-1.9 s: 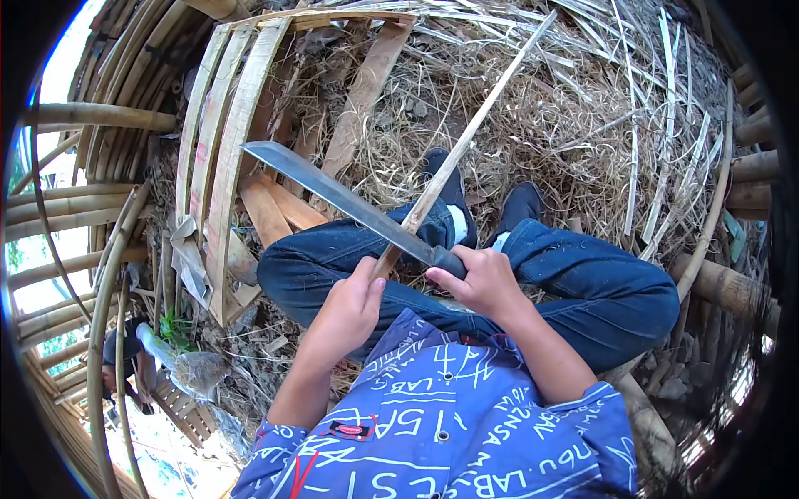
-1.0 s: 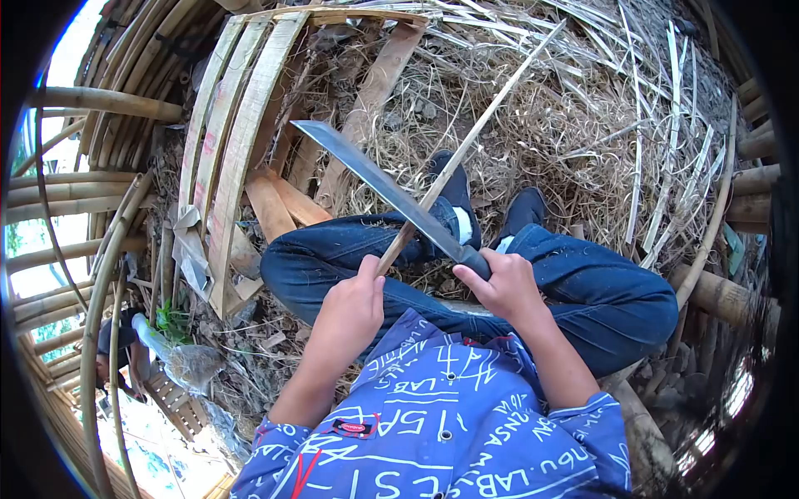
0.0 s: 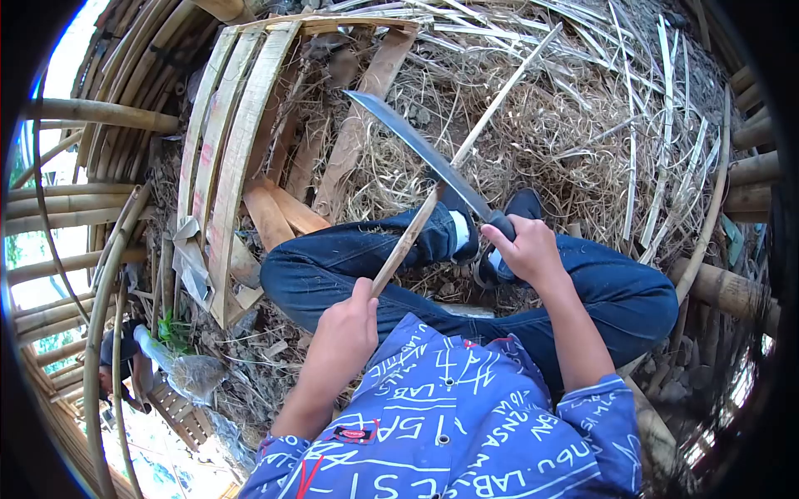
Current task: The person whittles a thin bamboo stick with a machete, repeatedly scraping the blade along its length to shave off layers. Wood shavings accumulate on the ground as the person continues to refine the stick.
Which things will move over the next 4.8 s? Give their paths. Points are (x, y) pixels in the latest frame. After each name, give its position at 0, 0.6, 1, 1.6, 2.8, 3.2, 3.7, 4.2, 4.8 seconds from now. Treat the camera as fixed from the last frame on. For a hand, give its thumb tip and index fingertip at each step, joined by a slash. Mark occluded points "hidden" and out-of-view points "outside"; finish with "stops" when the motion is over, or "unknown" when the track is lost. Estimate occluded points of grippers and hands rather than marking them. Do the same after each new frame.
machete with dark handle: (441, 166) (437, 164) (459, 150) (431, 168) (499, 122) (490, 132) (482, 140) (498, 107) (537, 86)
thin bamboo stick: (456, 162) (469, 171) (472, 173) (467, 176) stops
left hand: (372, 299)/(369, 291) (384, 303)/(380, 293) (385, 307)/(383, 297) (377, 307)/(376, 297) (369, 319)/(367, 312) (367, 318)/(363, 313) (362, 309)/(359, 300) (359, 313)/(357, 306) (343, 334)/(342, 325)
right hand: (482, 226)/(503, 236) (481, 239)/(501, 244) (493, 214)/(512, 227) (490, 231)/(513, 236) (519, 180)/(534, 198) (514, 187)/(526, 206) (520, 186)/(542, 199) (530, 151)/(553, 168) (558, 117)/(579, 138)

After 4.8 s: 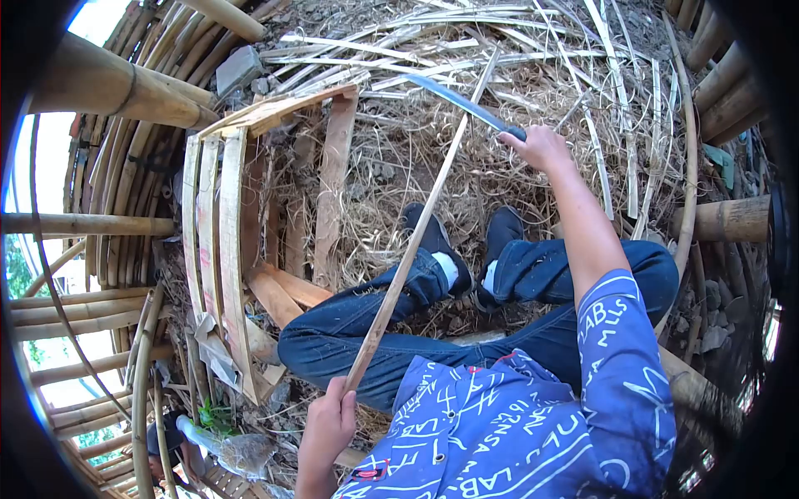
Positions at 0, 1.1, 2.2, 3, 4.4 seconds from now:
machete with dark handle: (473, 110) (378, 270) (414, 189) (422, 174) (456, 123)
left hand: (352, 389)/(350, 382) (373, 370)/(365, 379) (381, 375)/(363, 377) (389, 399)/(372, 387) (384, 410)/(371, 391)
right hand: (500, 133)/(530, 143) (433, 292)/(458, 285) (454, 230)/(474, 237) (465, 213)/(487, 218) (481, 151)/(501, 168)

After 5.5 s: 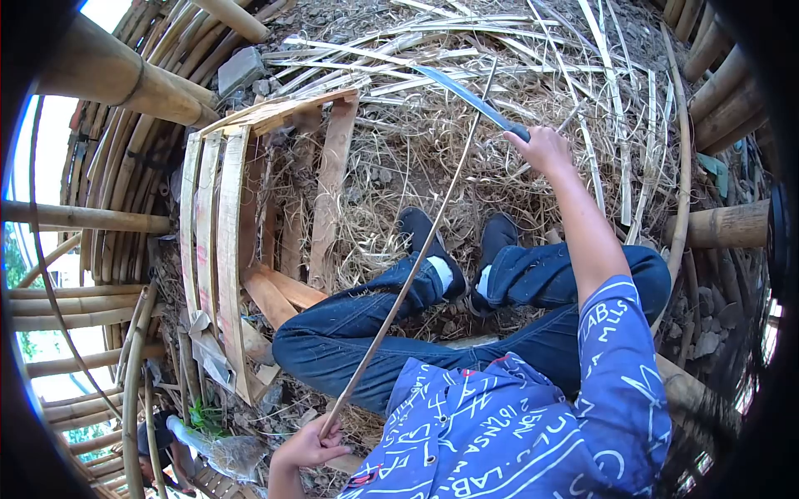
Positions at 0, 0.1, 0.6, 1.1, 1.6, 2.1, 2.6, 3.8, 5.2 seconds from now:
machete with dark handle: (481, 106) (481, 106) (369, 264) (410, 236) (447, 168) (467, 147) (367, 258) (385, 272) (377, 285)
thin bamboo stick: (423, 249) (423, 247) (407, 245) (411, 253) (411, 254) (412, 256) (408, 240) (414, 245) (422, 248)
left hand: (349, 447)/(336, 429) (352, 439)/(336, 426) (352, 389)/(336, 392) (349, 392)/(335, 401) (345, 405)/(334, 415) (347, 412)/(339, 419) (363, 372)/(344, 382) (364, 368)/(351, 378) (382, 365)/(360, 372)
right hand: (505, 131)/(531, 143) (505, 137)/(531, 147) (422, 297)/(444, 294) (448, 273)/(471, 272) (482, 204)/(503, 212) (491, 179)/(513, 191) (418, 301)/(433, 302) (439, 296)/(466, 284) (432, 317)/(459, 307)

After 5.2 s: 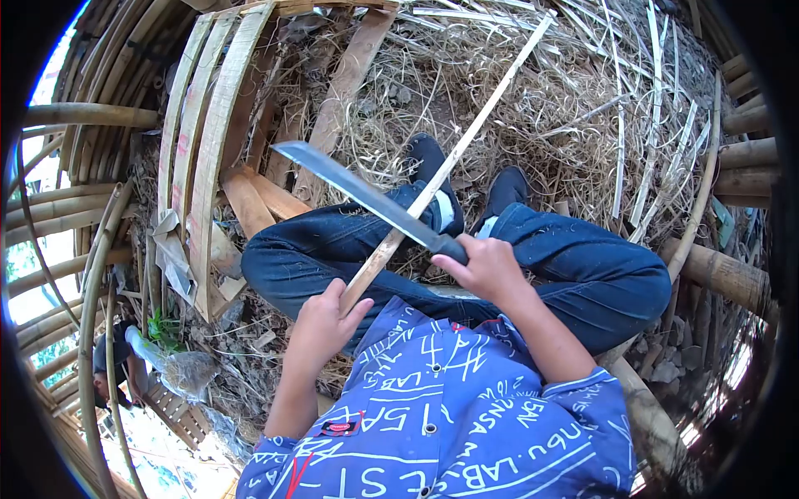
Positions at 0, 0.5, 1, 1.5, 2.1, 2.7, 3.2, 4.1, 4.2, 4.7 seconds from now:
machete with dark handle: (380, 205) (462, 131) (383, 193) (362, 211) (408, 164) (383, 192) (417, 151) (461, 127) (422, 157) (406, 181)
thin bamboo stick: (441, 175) (426, 177) (430, 168) (436, 165) (433, 164) (431, 162) (433, 169) (428, 171) (429, 168) (437, 154)
left hand: (367, 298)/(339, 302) (334, 309)/(313, 312) (351, 293)/(328, 298) (363, 298)/(360, 289) (358, 297)/(354, 286) (357, 289)/(352, 287) (357, 296)/(350, 300) (341, 304)/(334, 311) stops
right hand: (436, 255)/(463, 251) (490, 186)/(509, 200) (434, 247)/(463, 246) (414, 255)/(444, 250) (459, 209)/(486, 210) (435, 239)/(465, 233) (467, 196)/(493, 197) (490, 178)/(508, 191) (461, 210)/(484, 214) (450, 216)/(479, 213)

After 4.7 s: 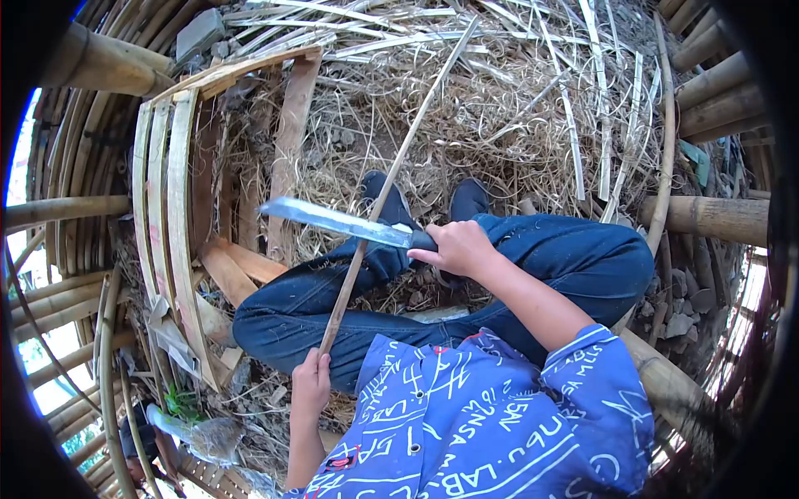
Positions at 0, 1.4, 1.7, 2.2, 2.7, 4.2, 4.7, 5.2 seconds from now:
machete with dark handle: (360, 228) (414, 132) (392, 169) (411, 142) (423, 127) (419, 164) (421, 157) (458, 88)
thin bamboo stick: (385, 192) (407, 172) (406, 174) (404, 180) (400, 181) (395, 181) (401, 181) (411, 172)
left hand: (325, 352)/(322, 361) (328, 345)/(324, 351) (327, 343)/(322, 350) (326, 339)/(323, 346) (325, 337)/(323, 345) (326, 337)/(323, 345) stops
right hand: (408, 252)/(437, 240) (450, 163)/(477, 162) (443, 185)/(472, 180) (451, 160)/(479, 162) (458, 160)/(483, 156) (466, 173)/(494, 163) (470, 166)/(501, 156) (489, 126)/(522, 131)

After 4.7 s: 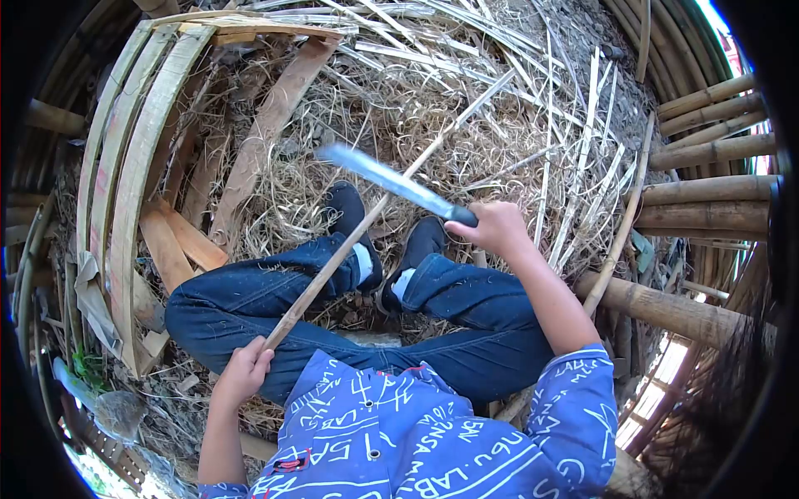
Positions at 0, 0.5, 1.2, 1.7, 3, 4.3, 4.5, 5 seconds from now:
machete with dark handle: (407, 188) (466, 135) (454, 155) (390, 188) (471, 123) (521, 106) (477, 147) (577, 111)
thin bamboo stick: (380, 206) (393, 200) (395, 214) (392, 207) (408, 178) (438, 175) (429, 185) (466, 196)
left hand: (270, 348)/(265, 354) (274, 347)/(268, 354) (274, 350)/(269, 355) (278, 348)/(274, 354) (280, 353)/(281, 363) (291, 361)/(288, 378) (289, 365)/(285, 379) (300, 366)/(291, 374)
right hand: (454, 213)/(481, 211) (484, 182)/(507, 194) (481, 194)/(502, 201) (436, 218)/(466, 217) (501, 172)/(515, 191) (549, 165)/(557, 190) (527, 198)/(548, 200) (590, 160)/(597, 186)

